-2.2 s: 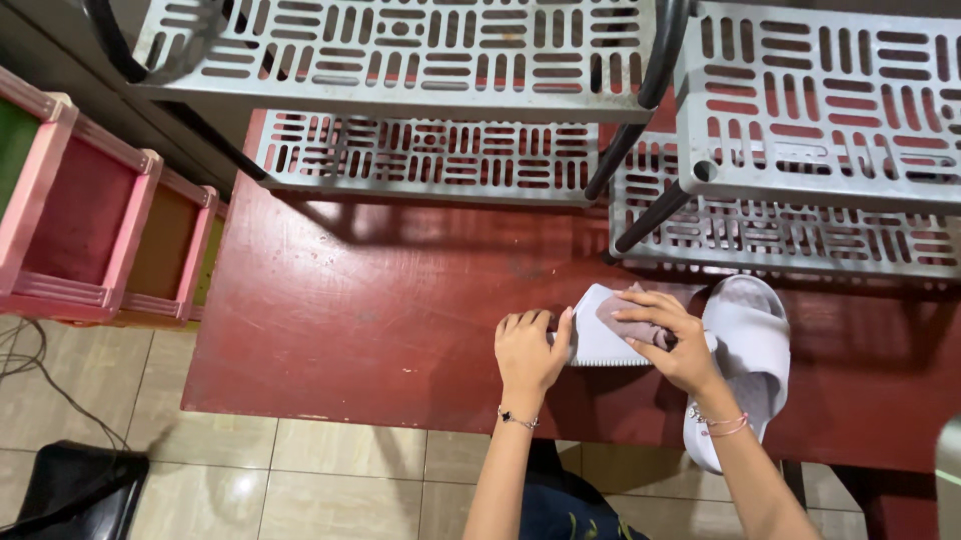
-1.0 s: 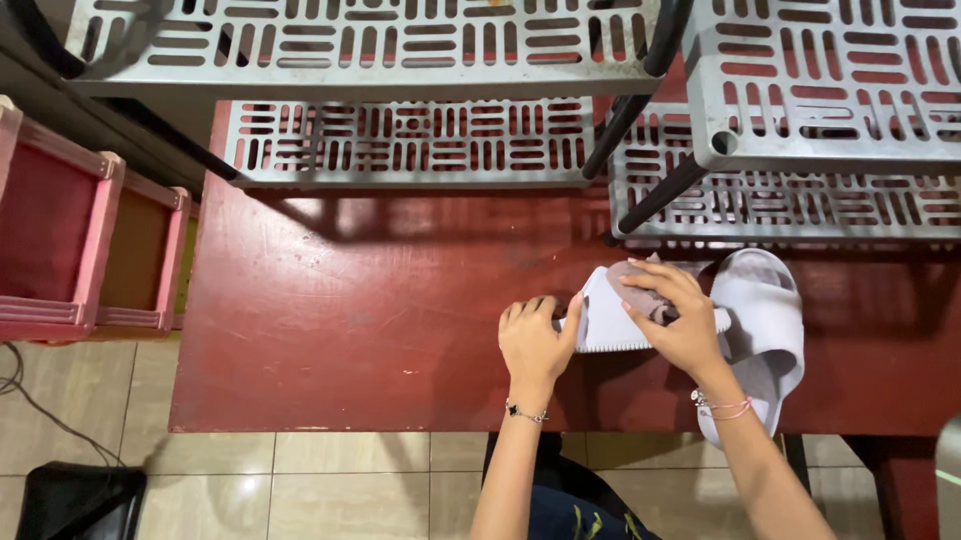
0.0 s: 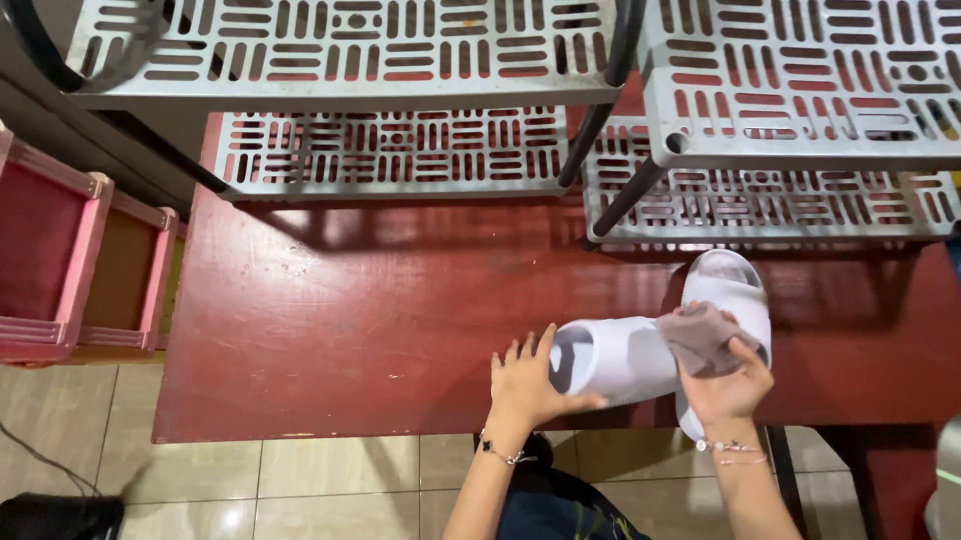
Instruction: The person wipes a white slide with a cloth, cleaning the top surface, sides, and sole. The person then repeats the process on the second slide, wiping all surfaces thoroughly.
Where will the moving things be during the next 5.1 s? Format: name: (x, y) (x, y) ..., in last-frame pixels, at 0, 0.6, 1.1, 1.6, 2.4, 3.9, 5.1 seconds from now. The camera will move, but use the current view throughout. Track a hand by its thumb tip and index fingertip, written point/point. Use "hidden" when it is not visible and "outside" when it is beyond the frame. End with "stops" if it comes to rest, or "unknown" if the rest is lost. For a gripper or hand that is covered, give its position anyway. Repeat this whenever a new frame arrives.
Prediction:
white slide sandal: (613, 360) (568, 334) stops
mauve cleaning cloth: (701, 339) (677, 328) (624, 322) (621, 321) (605, 317) (614, 326) (616, 327)
left hand: (600, 405)/(547, 324) (586, 381)/(532, 304) (587, 340)/(550, 296) (581, 336)/(558, 300) (577, 338)/(556, 304) (593, 373)/(565, 306) (598, 379)/(565, 307)
right hand: (737, 344)/(722, 312) (711, 323)/(700, 295) (606, 333)/(613, 306) (594, 348)/(613, 300) (582, 339)/(601, 301) (597, 334)/(600, 308) (609, 334)/(610, 308)

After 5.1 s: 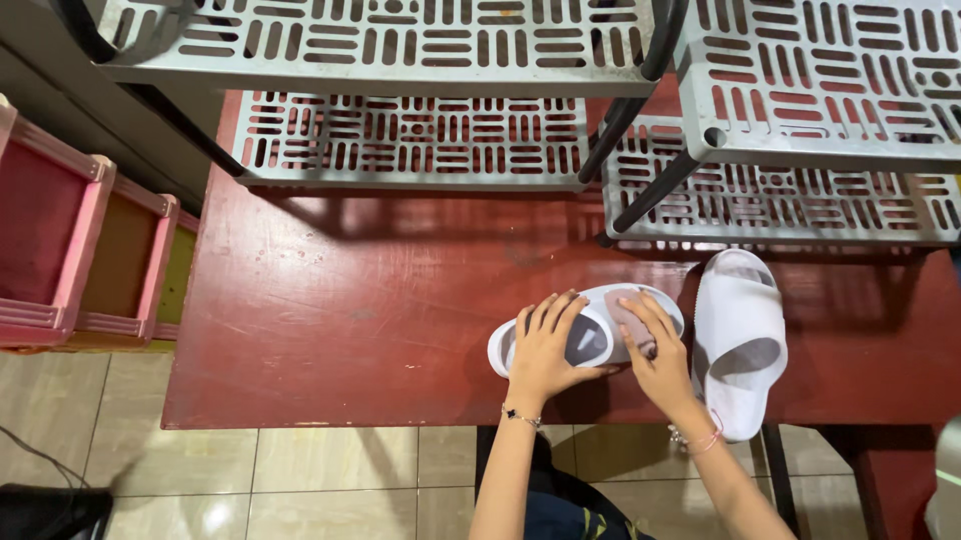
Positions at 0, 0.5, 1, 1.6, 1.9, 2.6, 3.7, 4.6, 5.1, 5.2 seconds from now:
mauve cleaning cloth: (632, 321) (643, 345) (660, 319) (630, 318) (637, 330) (670, 329) (655, 294) (635, 304) (624, 297) (609, 301)
right hand: (625, 328)/(627, 302) (653, 373)/(640, 339) (648, 340)/(654, 307) (618, 329)/(620, 312) (633, 348)/(632, 330) (662, 343)/(667, 323) (646, 300)/(651, 281) (633, 311)/(633, 293) (614, 306)/(615, 286) (605, 310)/(605, 290)

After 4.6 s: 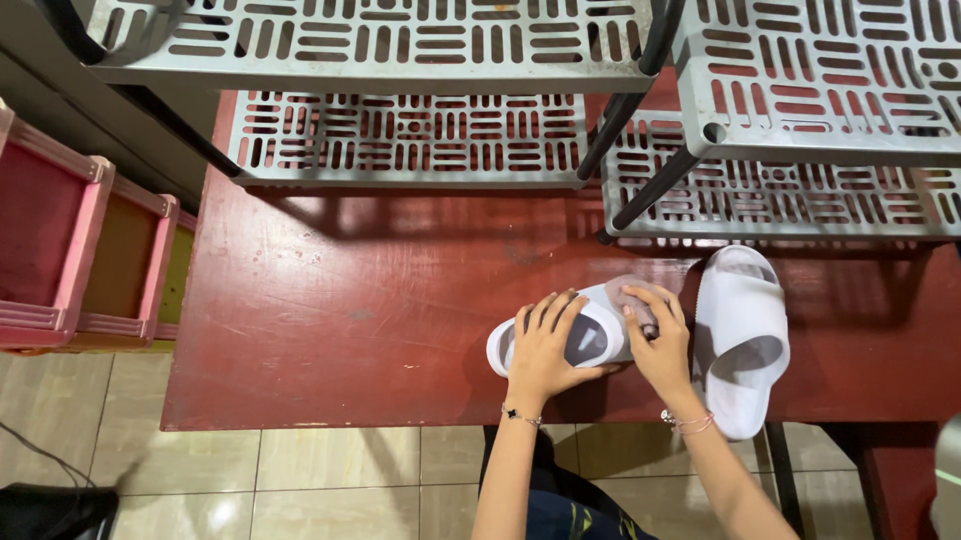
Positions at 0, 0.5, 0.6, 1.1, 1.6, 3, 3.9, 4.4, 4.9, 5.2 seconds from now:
mauve cleaning cloth: (632, 303) (620, 296) (606, 299) (642, 332) (662, 324) (645, 305) (618, 300) (620, 302) stops
right hand: (630, 310)/(630, 292) (611, 305)/(612, 285) (602, 309)/(602, 289) (631, 344)/(639, 328) (658, 334)/(664, 316) (639, 308)/(647, 293) (613, 306)/(606, 292) (610, 315)/(618, 281) (617, 312)/(621, 285) (622, 310)/(619, 287)

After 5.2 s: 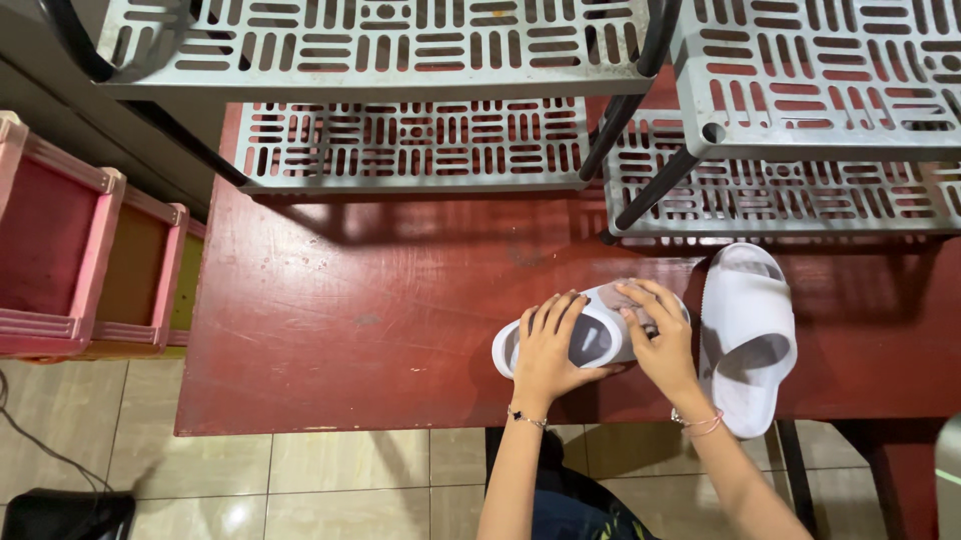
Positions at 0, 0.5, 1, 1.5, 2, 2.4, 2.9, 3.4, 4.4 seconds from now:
mauve cleaning cloth: (631, 305) (648, 287) (628, 293) (652, 287) (633, 297) (643, 292) (635, 292) (619, 299) (650, 290)
right hand: (628, 311)/(624, 287) (645, 295)/(649, 267) (626, 301)/(624, 277) (650, 293)/(652, 270) (629, 302)/(628, 278) (639, 298)/(643, 274) (631, 296)/(635, 271) (616, 305)/(618, 281) (645, 294)/(651, 273)

